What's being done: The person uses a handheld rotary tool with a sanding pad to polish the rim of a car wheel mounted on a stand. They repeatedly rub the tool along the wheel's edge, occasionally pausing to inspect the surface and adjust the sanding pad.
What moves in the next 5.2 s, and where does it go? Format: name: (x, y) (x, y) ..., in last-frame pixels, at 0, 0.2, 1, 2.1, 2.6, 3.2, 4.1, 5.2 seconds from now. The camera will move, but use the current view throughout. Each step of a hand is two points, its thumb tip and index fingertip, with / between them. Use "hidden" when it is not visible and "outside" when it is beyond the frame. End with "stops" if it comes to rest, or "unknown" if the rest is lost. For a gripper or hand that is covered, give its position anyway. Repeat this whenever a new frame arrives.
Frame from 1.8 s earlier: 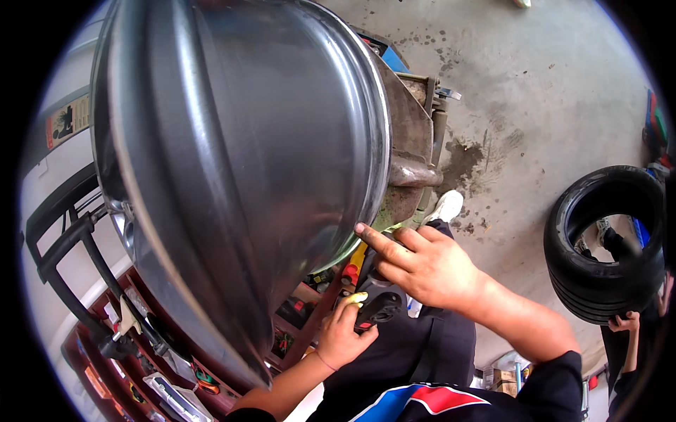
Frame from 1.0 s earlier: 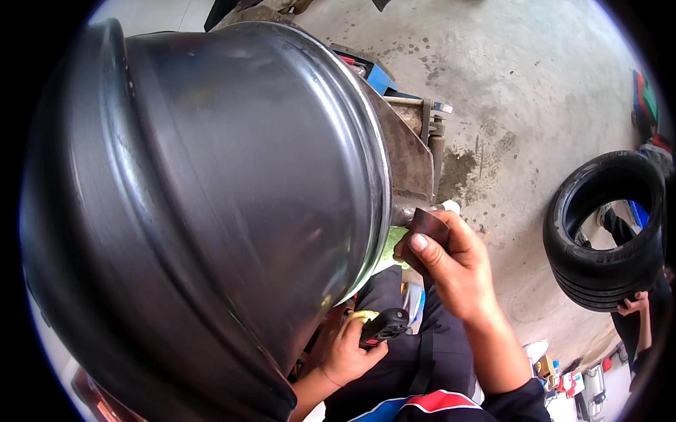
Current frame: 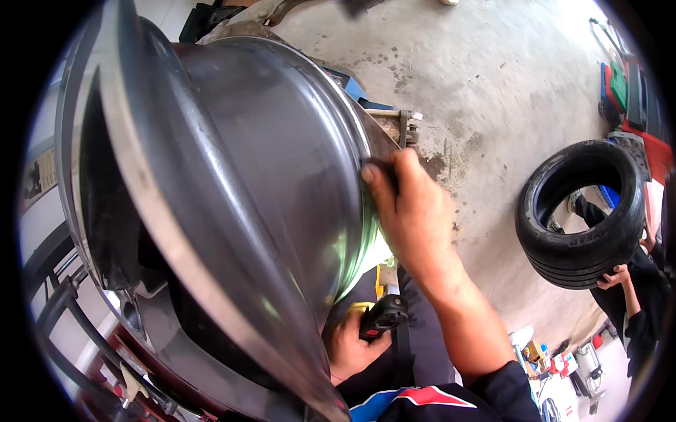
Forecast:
black handheld work light: (383, 315) (383, 315) (383, 312) (351, 322) (357, 324) (356, 327) (374, 276) (413, 262)
folded brown sandpaper: (382, 172) (385, 166) (379, 161) (374, 115) (380, 122) (377, 118) (434, 238) (450, 267)
gray alloy car wheel: (211, 216) (202, 201) (194, 198) (211, 209) (213, 206) (213, 200) (206, 208) (206, 208)
left hand: (385, 332)/(375, 311) (387, 331)/(375, 311) (381, 318)/(364, 298) (351, 326)/(338, 310) (343, 333)/(332, 313) (343, 333)/(329, 315) (412, 291)/(388, 272) (434, 290)/(421, 271)
right hand: (368, 173)/(391, 177) (371, 170)/(396, 172) (367, 159)/(389, 160) (362, 124)/(387, 126) (367, 130)/(392, 134) (365, 123)/(390, 127) (451, 221)/(446, 210) (436, 271)/(434, 262)

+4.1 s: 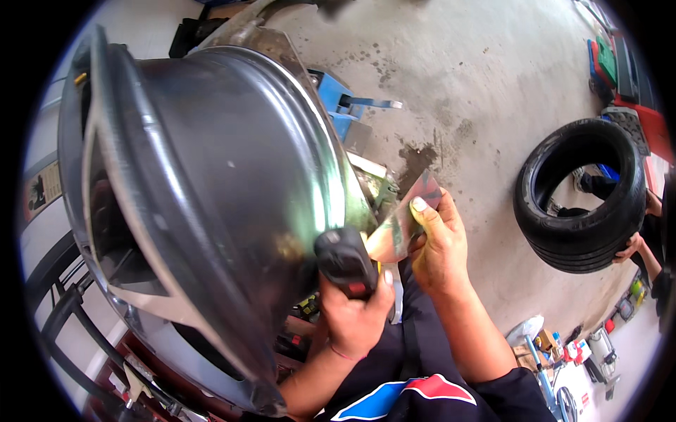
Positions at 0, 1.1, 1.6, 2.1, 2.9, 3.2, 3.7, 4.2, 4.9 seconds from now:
black handheld work light: (346, 262) (385, 246) (358, 307) (358, 306) (362, 322) (362, 319) (360, 318) (366, 313) (362, 313)
folded brown sandpaper: (405, 219) (425, 248) (357, 174) (354, 163) (353, 188) (352, 172) (351, 175) (324, 105) (331, 129)
left hand: (387, 276)/(361, 258) (410, 274)/(394, 254) (375, 322)/(345, 299) (375, 321)/(342, 293) (369, 331)/(347, 305) stops
right hand: (420, 200)/(416, 189) (410, 253)/(409, 245) (341, 180)/(358, 177) (337, 164)/(365, 174) (335, 176)/(361, 190) (332, 169)/(360, 182) (325, 162)/(358, 172) (308, 107)/(337, 112) (313, 126)/(338, 124)

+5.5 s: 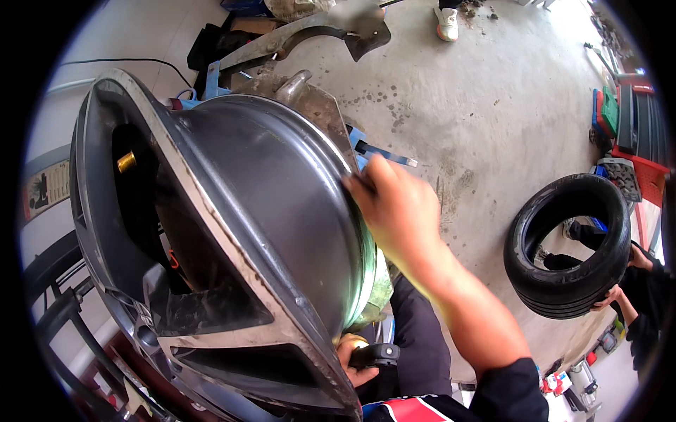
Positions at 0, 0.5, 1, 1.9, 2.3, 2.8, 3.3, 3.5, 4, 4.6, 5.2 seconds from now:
black handheld work light: (375, 356) (373, 355) (378, 350) (379, 354) (375, 354) (360, 361) (351, 362) (347, 363) (337, 364) (373, 326) (402, 357)
folded brown sandpaper: (363, 181) (365, 177) (345, 125) (358, 159) (375, 192) (377, 192) (374, 188) (379, 236) (429, 263) (424, 301) (428, 305)
gray alloy car wheel: (217, 248) (218, 255) (227, 252) (223, 253) (222, 249) (230, 251) (226, 250) (221, 253) (233, 245) stops
left hand: (382, 369)/(363, 345) (383, 365)/(362, 343) (389, 361)/(367, 339) (379, 365)/(360, 343) (377, 360)/(357, 342) (347, 369)/(335, 347) (330, 371)/(321, 351) (326, 373)/(318, 354) (344, 373)/(334, 355) (391, 334)/(371, 320) (408, 342)/(395, 331)
right hand: (345, 180)/(368, 178) (352, 183)/(372, 180) (337, 135)/(359, 131) (343, 163)/(365, 163) (359, 191)/(378, 187) (368, 198)/(388, 201) (358, 188)/(382, 192) (364, 231)/(382, 233) (428, 253)/(426, 236) (433, 300)/(421, 288) (445, 294)/(442, 299)

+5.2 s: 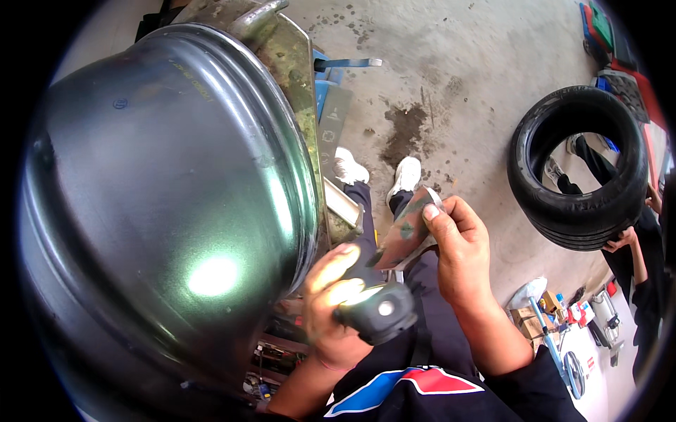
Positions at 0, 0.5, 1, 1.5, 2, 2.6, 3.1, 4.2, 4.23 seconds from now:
black handheld work light: (375, 311) (351, 266) (326, 315) (437, 325) (422, 320) (340, 282) (322, 271) (396, 329) (397, 332)
folded brown sandpaper: (407, 230) (413, 239) (393, 270) (439, 271) (419, 265) (405, 257) (401, 243) (345, 183) (349, 190)
left hand: (384, 287)/(355, 274) (395, 278)/(363, 248) (404, 298)/(361, 272) (413, 294)/(411, 295) (397, 283)/(393, 284) (388, 261)/(364, 245) (389, 263)/(367, 247) (392, 327)/(376, 306) (391, 328)/(376, 308)
right hand: (429, 211)/(426, 219) (442, 243)/(426, 213) (404, 313)/(396, 243) (442, 270)/(446, 241) (435, 264)/(442, 258) (414, 272)/(402, 220) (402, 256)/(403, 221) (329, 201)/(354, 186) (329, 204)/(354, 190)

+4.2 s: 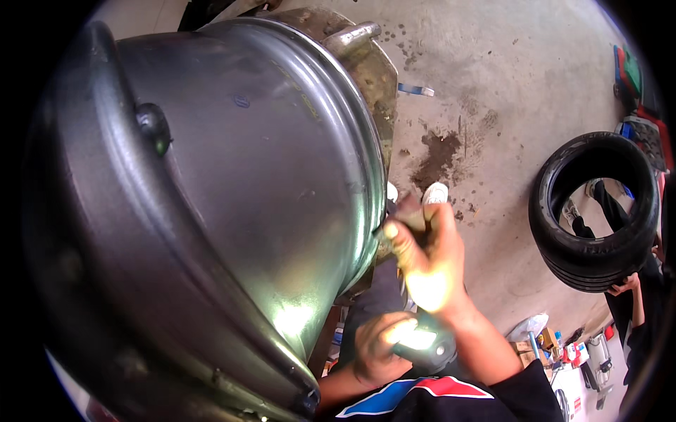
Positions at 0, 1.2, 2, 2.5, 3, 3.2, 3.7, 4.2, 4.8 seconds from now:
black handheld work light: (425, 345) (400, 353) (405, 350) (394, 341) (384, 344) (381, 341) (406, 333) (412, 318) (412, 309)
folded brown sandpaper: (407, 216) (393, 202) (424, 187) (385, 209) (388, 233) (388, 232) (391, 264) (390, 259) (385, 252)
left hand: (417, 341)/(412, 322) (406, 338)/(391, 331) (408, 335)/(395, 323) (402, 332)/(388, 318) (391, 330)/(377, 320) (392, 332)/(380, 320) (406, 322)/(380, 308) (405, 319)/(381, 300) (410, 312)/(387, 286)
right hand: (387, 226)/(410, 216) (376, 215)/(393, 197) (397, 223)/(412, 203) (372, 242)/(392, 221) (373, 244)/(394, 228) (375, 238)/(399, 222) (372, 265)/(390, 259) (372, 278)/(371, 263) (378, 263)/(374, 251)

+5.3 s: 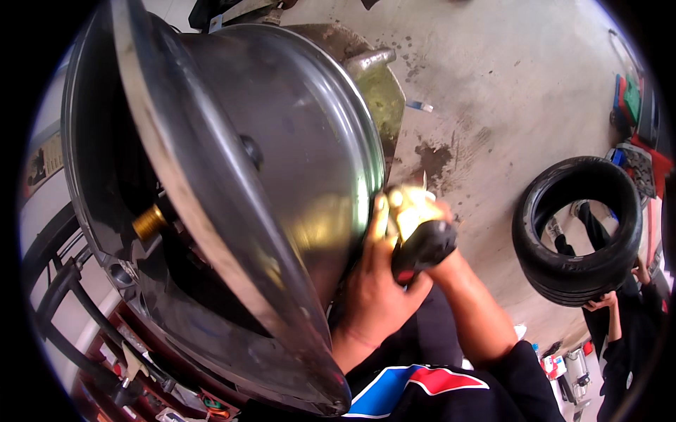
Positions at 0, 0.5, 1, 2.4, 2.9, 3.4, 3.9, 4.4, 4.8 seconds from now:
black handheld work light: (424, 251) (439, 211) (438, 218) (416, 255) (431, 304) (427, 276) (420, 264) (428, 234) (423, 260)
folded brown sandpaper: (401, 194) (413, 155) (412, 162) (399, 196) (387, 234) (379, 216) (381, 214) (384, 181) (383, 211)
left hand: (421, 272)/(391, 218) (436, 249)/(394, 187) (440, 255)/(392, 194) (422, 279)/(393, 246) (429, 304)/(396, 277) (408, 282)/(390, 269) (404, 281)/(386, 257) (416, 264)/(389, 234) (418, 272)/(392, 243)
right hand: (378, 225)/(381, 208) (387, 205)/(390, 189) (385, 208)/(388, 195) (383, 241)/(380, 222) (389, 231)/(388, 233) (381, 231)/(389, 228) (379, 235)/(378, 222) (378, 223)/(382, 201) (381, 238)/(385, 214)

